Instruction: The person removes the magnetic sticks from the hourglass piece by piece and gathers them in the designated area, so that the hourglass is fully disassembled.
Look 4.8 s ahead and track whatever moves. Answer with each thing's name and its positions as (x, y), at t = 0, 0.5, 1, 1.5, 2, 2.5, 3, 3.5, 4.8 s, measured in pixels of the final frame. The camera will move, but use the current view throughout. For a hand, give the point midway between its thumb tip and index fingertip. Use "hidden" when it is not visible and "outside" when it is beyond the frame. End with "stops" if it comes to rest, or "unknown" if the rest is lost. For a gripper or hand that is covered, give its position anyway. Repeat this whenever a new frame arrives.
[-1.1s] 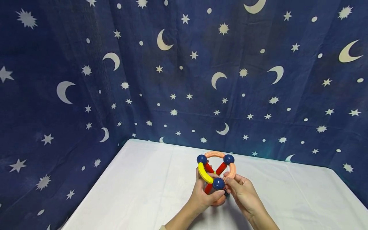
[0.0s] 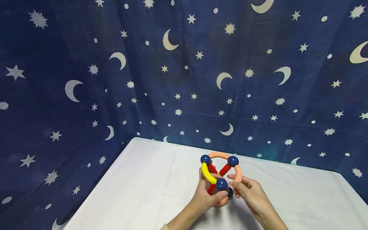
pink curved magnetic stick: (239, 174) (241, 176) (244, 177) (244, 175) (243, 174) (242, 177) (245, 182) (254, 185) (250, 187)
right hand: (232, 179) (238, 177) (240, 176) (239, 172) (238, 170) (237, 169) (241, 171) (252, 175) (252, 180)

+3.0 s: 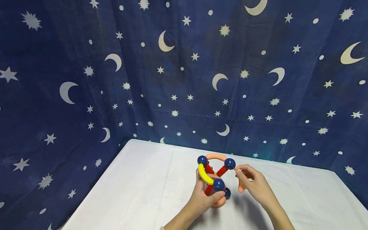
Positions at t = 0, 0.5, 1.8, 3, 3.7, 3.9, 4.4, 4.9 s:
pink curved magnetic stick: (241, 181) (250, 185) (247, 187) hidden (249, 185) stops
right hand: (237, 171) (248, 175) (249, 180) (225, 182) (215, 186) stops

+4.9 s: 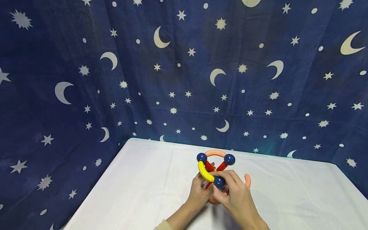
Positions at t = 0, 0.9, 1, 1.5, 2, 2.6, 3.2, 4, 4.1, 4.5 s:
dark blue magnetic ball: (219, 182) (220, 182) (221, 182) (222, 183) (228, 180) (260, 166) (259, 175) stops
right hand: (215, 182) (215, 183) (216, 183) (219, 183) (225, 180) (260, 165) (262, 175) stops

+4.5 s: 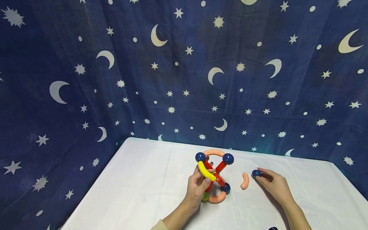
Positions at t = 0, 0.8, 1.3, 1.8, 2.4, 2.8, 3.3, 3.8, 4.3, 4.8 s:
yellow curved magnetic stick: (205, 172) (205, 172) (205, 172) (205, 170) (202, 171) (212, 166) (263, 156) (259, 180) (257, 185) (255, 183)
left hand: (215, 174) (213, 170) (209, 175) (203, 161) stops
right hand: (260, 174) (230, 171) (210, 179) (210, 176) (209, 179) (219, 173) (269, 162) (265, 184) (262, 193) (259, 190)

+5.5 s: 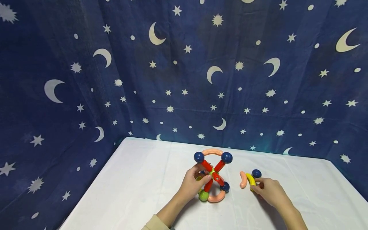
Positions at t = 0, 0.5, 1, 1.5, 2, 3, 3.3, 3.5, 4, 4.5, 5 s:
red straight magnetic stick: (216, 177) (216, 177) (216, 177) (215, 178) (215, 178) (220, 176) (239, 171) (255, 172) (270, 185) (268, 192) (266, 194)
right hand: (256, 186) (254, 186) (253, 183) (217, 181) (215, 180) (220, 179) (239, 173) (254, 173) (272, 183) (268, 191) (267, 192)

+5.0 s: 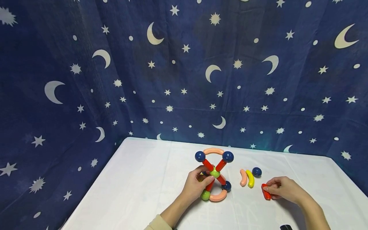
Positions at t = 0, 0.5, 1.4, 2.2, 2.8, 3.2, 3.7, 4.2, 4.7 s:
dark blue magnetic ball: (228, 157) (228, 157) (229, 159) (229, 159) (229, 159) (229, 158) (234, 155) (238, 154) (260, 160)
left hand: (215, 173) (215, 172) (224, 170) stops
right hand: (268, 190) (239, 160) (227, 160) (226, 160) (226, 159) (228, 159) (233, 156) (237, 155) (260, 160)

